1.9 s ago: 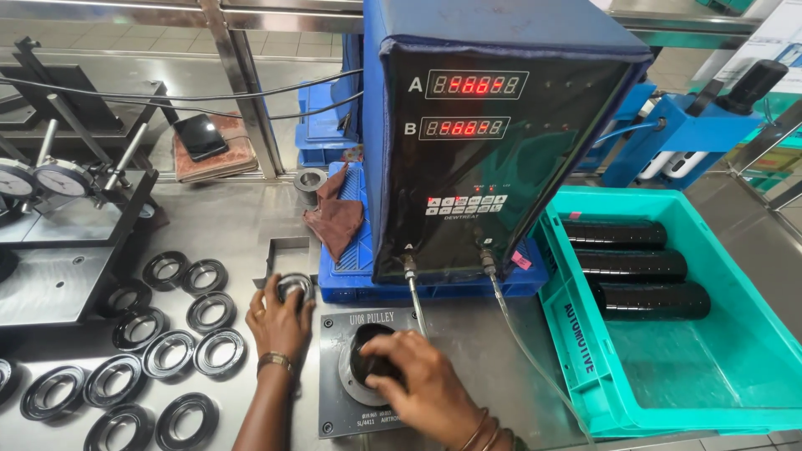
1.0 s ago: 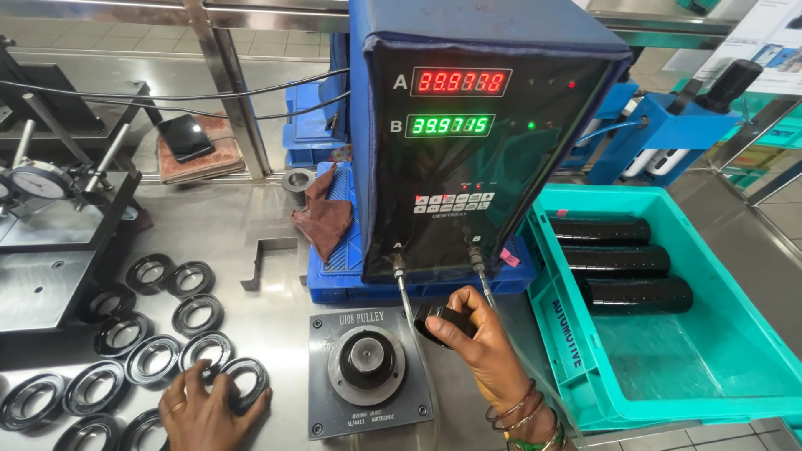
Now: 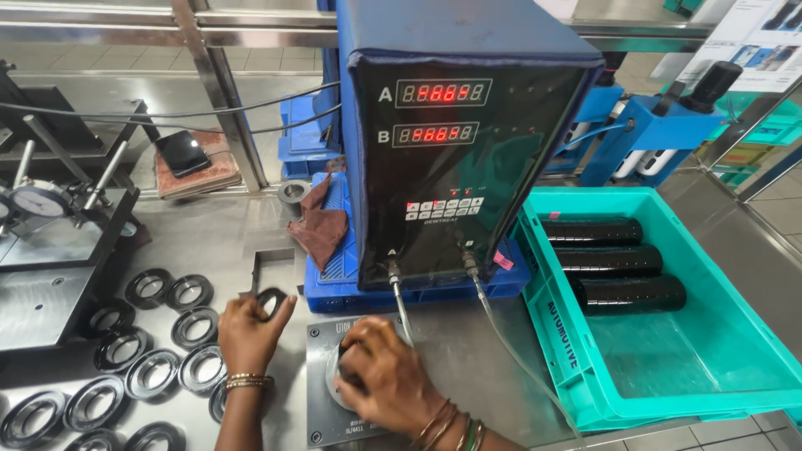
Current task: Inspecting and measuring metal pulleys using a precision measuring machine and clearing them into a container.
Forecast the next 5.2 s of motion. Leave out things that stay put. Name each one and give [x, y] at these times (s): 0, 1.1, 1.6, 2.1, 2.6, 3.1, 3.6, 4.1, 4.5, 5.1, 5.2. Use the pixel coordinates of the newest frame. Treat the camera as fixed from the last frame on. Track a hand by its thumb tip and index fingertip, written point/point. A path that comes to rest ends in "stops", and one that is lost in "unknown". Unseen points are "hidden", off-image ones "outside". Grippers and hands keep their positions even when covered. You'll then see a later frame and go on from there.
black metal pulley: [269, 304] [242, 383] [196, 370] [191, 365] stops
black metal pulley: [358, 360] [353, 367] [353, 367] [365, 362] [345, 337] [270, 317] [269, 280] [228, 389] [216, 396] stops
black metal pulley: hidden [600, 307] [597, 334] [610, 341] [589, 286] [361, 349] [355, 362] [358, 361] [368, 360] stops
black metal pulley: hidden [616, 309] [613, 333] [625, 340] [612, 273] [373, 365] [379, 354] [452, 316] [465, 322] [436, 328] [427, 326]
left hand: [295, 301]/[264, 324] [264, 403]/[223, 397] [233, 376]/[201, 378] [384, 402]/[363, 333] [372, 350]/[340, 328] [299, 323]/[281, 317] [289, 296]/[276, 293] [254, 394]/[222, 393] [396, 391]/[362, 324] [382, 355]/[355, 326] [384, 348]/[354, 319]
right hand: [339, 384]/[353, 364] [600, 329]/[616, 295] [607, 352]/[621, 325] [611, 346]/[610, 318] [606, 282]/[613, 259] [355, 396]/[342, 375] [365, 378]/[361, 349] [451, 308]/[461, 296] [460, 315]/[473, 307] [428, 326]/[445, 319] [415, 331]/[433, 325]

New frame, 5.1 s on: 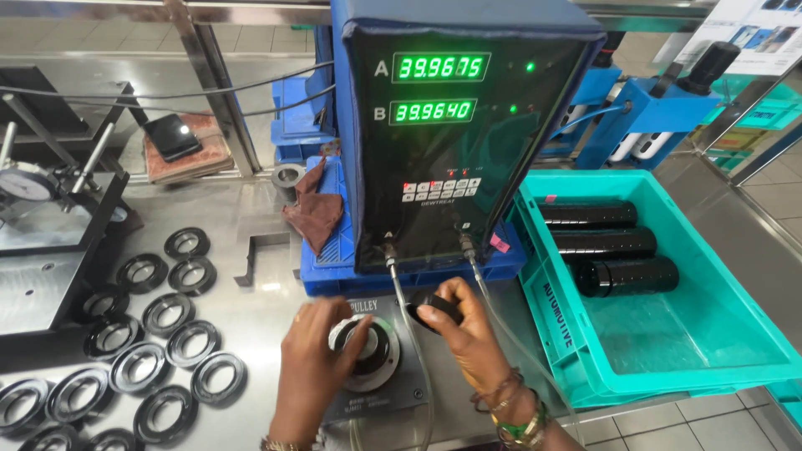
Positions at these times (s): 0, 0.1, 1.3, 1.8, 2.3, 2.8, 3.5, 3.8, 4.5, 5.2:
black metal pulley: [362, 346] [366, 345] [265, 277] [243, 330] [126, 358] stops
black metal pulley: [435, 311] [425, 309] [357, 341] [357, 341] [357, 341] [360, 331] [268, 280] [267, 259] [192, 367] [174, 357]
black metal pulley: hidden hidden hidden [595, 302] [623, 306] [456, 309] [353, 336] [354, 344] [354, 344] [365, 341]
black metal pulley: hidden hidden hidden [610, 301] [639, 306] [473, 303] [418, 321] [395, 328] [429, 316] [443, 304]
black metal pulley: hidden hidden hidden [625, 298] [656, 305] [490, 298] [435, 317] [412, 325] [448, 307] [458, 299]
left hand: [380, 338]/[353, 309] [382, 331]/[352, 302] [287, 292]/[272, 280] [260, 348]/[238, 341] [280, 358]/[254, 335] [384, 345]/[352, 302] [291, 295]/[277, 284] [281, 281]/[274, 270] [242, 366]/[201, 371] [391, 367]/[367, 311]
right hand: [426, 308]/[443, 302] [414, 314]/[432, 308] [576, 251]/[572, 236] [612, 301]/[626, 270] [629, 305]/[631, 286] [464, 322]/[473, 283] [345, 376]/[321, 366] [376, 350]/[381, 318] [423, 321]/[431, 296] [440, 302]/[442, 284]

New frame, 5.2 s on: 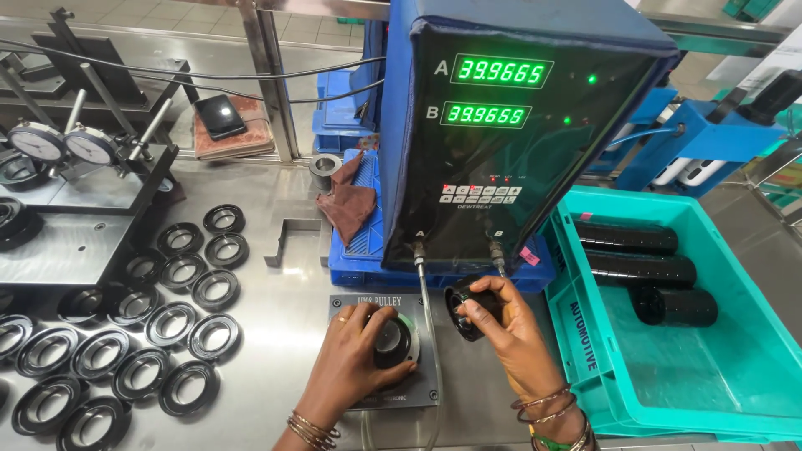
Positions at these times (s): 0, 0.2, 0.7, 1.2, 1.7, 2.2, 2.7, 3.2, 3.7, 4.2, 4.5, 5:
black metal pulley: [388, 340] [365, 310] [292, 289] [297, 272] [217, 368] [191, 373] stops
black metal pulley: [469, 312] [435, 319] [373, 340] [378, 341] [378, 341] [381, 342] [350, 301] [298, 274] [296, 280] [248, 351] [186, 370] [186, 370]
black metal pulley: [484, 308] [449, 316] [445, 314] [442, 313] [469, 310] [483, 313] [432, 326] [376, 343] [376, 343] [376, 343] [378, 343] [334, 287]
black metal pulley: hidden hidden hidden hidden hidden hidden hidden hidden [643, 304] [663, 347] [673, 321] [430, 330]
black metal pulley: hidden hidden hidden hidden hidden hidden hidden hidden hidden [679, 348] [691, 324] [444, 334]
black metal pulley: hidden hidden hidden hidden hidden hidden hidden hidden hidden [695, 348] [709, 326] hidden
left hand: [411, 368]/[393, 310] [392, 327]/[361, 292] [316, 301]/[300, 288] [320, 286]/[301, 281] [261, 363]/[223, 359] [400, 370]/[384, 313] [382, 324]/[348, 304] [319, 291]/[304, 279] [315, 291]/[299, 285] [277, 359]/[256, 344] [402, 378]/[370, 308] [363, 300]/[325, 273]
right hand: [467, 309]/[470, 291] [423, 324]/[428, 304] [376, 377]/[347, 365] [430, 322]/[442, 296] [458, 306]/[479, 303] [471, 307]/[491, 305] [409, 333]/[435, 324] [391, 352]/[407, 330] [657, 318]/[653, 278] [666, 342]/[679, 320] [686, 322]/[691, 308] [427, 364]/[433, 329]

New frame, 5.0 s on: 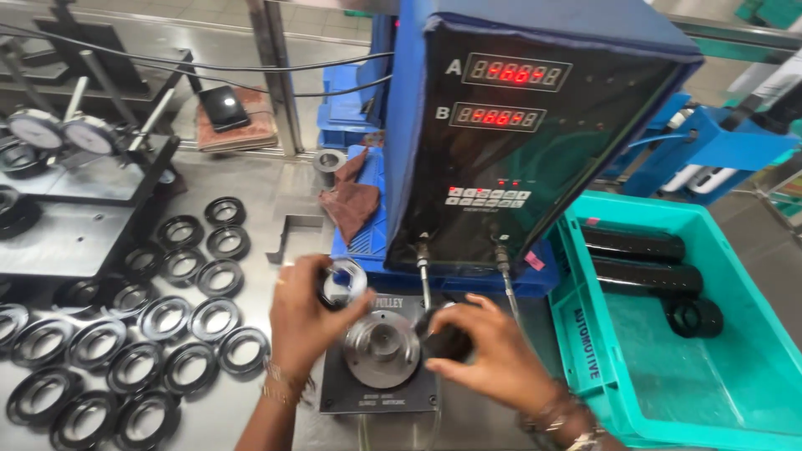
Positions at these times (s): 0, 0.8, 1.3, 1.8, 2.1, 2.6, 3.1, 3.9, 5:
black metal pulley: [214, 319] [214, 319] [214, 319] [181, 318] [171, 318] stops
black metal pulley: [190, 367] [190, 367] [190, 367] [133, 365] [126, 373] stops
black metal pulley: [341, 283] [301, 250] [264, 317] [232, 315] [222, 315] stops
black metal pulley: [437, 331] [379, 325] [380, 343] [380, 343] [380, 343] [385, 345] [300, 274] [300, 247] [228, 388]
black metal pulley: [452, 336] [453, 328] [453, 323] [472, 322] [473, 318] [477, 319] [388, 324] [383, 340] [374, 306]
black metal pulley: hidden hidden [469, 321] [491, 320] [491, 314] [495, 315] [470, 318] [429, 323] [444, 316]
left hand: [370, 298]/[332, 269] [321, 266]/[308, 251] [282, 339]/[260, 320] [247, 338]/[224, 321] [336, 349]/[311, 309] [410, 376]/[389, 310] [332, 280]/[299, 268] [317, 265]/[306, 255] [403, 318]/[365, 286]
right hand: [434, 366]/[442, 330] [373, 368]/[353, 358] [439, 329]/[450, 312] [466, 327]/[476, 309] [468, 321]/[477, 304] [472, 320]/[480, 304] [374, 355]/[373, 337] [413, 336]/[425, 306] [423, 323]/[449, 322]

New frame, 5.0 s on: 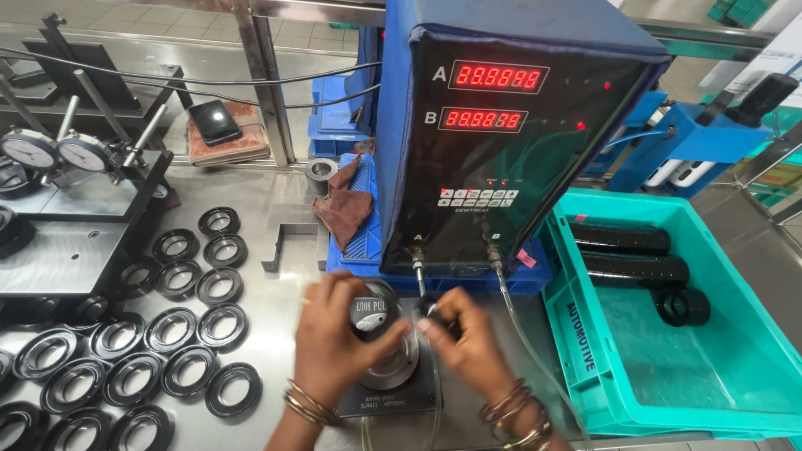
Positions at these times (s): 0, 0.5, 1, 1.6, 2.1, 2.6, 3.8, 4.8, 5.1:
black metal pulley: [371, 309] [299, 288] [295, 257] [234, 362] [230, 375] [230, 375] hidden hidden hidden
black metal pulley: [440, 318] [381, 346] [381, 346] [381, 346] [388, 345] [294, 311] [198, 328] stops
black metal pulley: [675, 306] [675, 306] [673, 309] [659, 273] [468, 318] [380, 335] [379, 348] [301, 291] [297, 258]
black metal pulley: [697, 307] [697, 307] [690, 307] [679, 276] [486, 310] hidden [466, 314] [378, 351] [378, 351]
left hand: [400, 321]/[362, 292] [322, 297]/[301, 288] [309, 276]/[298, 270] [269, 359]/[223, 362] [415, 360]/[387, 317] [320, 309]/[293, 308] [291, 335]/[259, 313] [325, 295]/[304, 292] [312, 278]/[304, 264]
right hand: [420, 326]/[444, 324] [432, 317]/[444, 301] [661, 308]/[704, 292] [680, 264]/[687, 254] [471, 318]/[479, 289] [373, 383]/[357, 364] [457, 313]/[475, 304] [407, 340]/[419, 326] [592, 248]/[585, 236]

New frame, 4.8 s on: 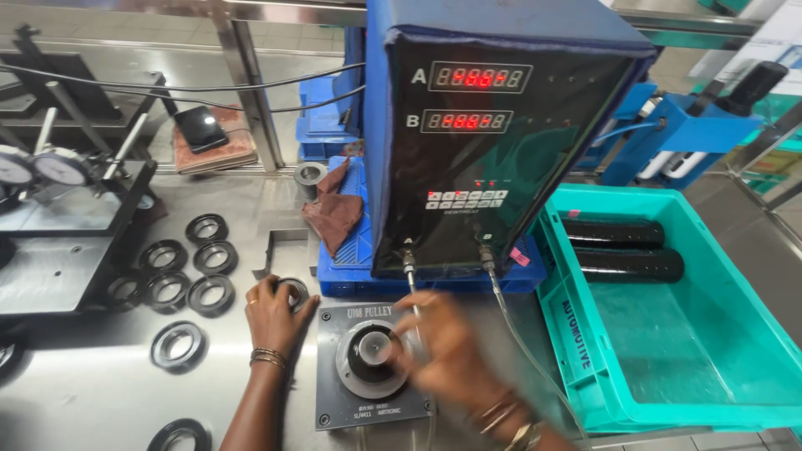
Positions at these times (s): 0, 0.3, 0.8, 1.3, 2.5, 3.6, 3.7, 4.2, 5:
black metal pulley: [291, 294] [286, 261] [240, 372] [108, 379] hidden hidden hidden hidden hidden
black metal pulley: [372, 351] [372, 351] [372, 351] [372, 351] [295, 295] [225, 335] [160, 364] stops
black metal pulley: hidden hidden [588, 269] [585, 267] [520, 298] [370, 351] [370, 351] [373, 350] [284, 317]
black metal pulley: hidden hidden [604, 272] [601, 271] [546, 293] [418, 319] [423, 315] [468, 304] [366, 341]
left hand: [316, 297]/[295, 296] [302, 280]/[293, 267] [251, 398]/[225, 380] [272, 351]/[242, 329] [330, 297]/[295, 283] [280, 330]/[255, 321] [294, 336]/[271, 316] [387, 389]/[376, 321] [308, 317]/[281, 313]
right hand: [396, 341]/[407, 327] [581, 238]/[574, 226] [589, 282]/[599, 263] [580, 278]/[595, 257] [543, 303]/[550, 277] [399, 329]/[407, 301] [405, 321]/[416, 295] [455, 305]/[464, 280] [361, 381]/[337, 369]

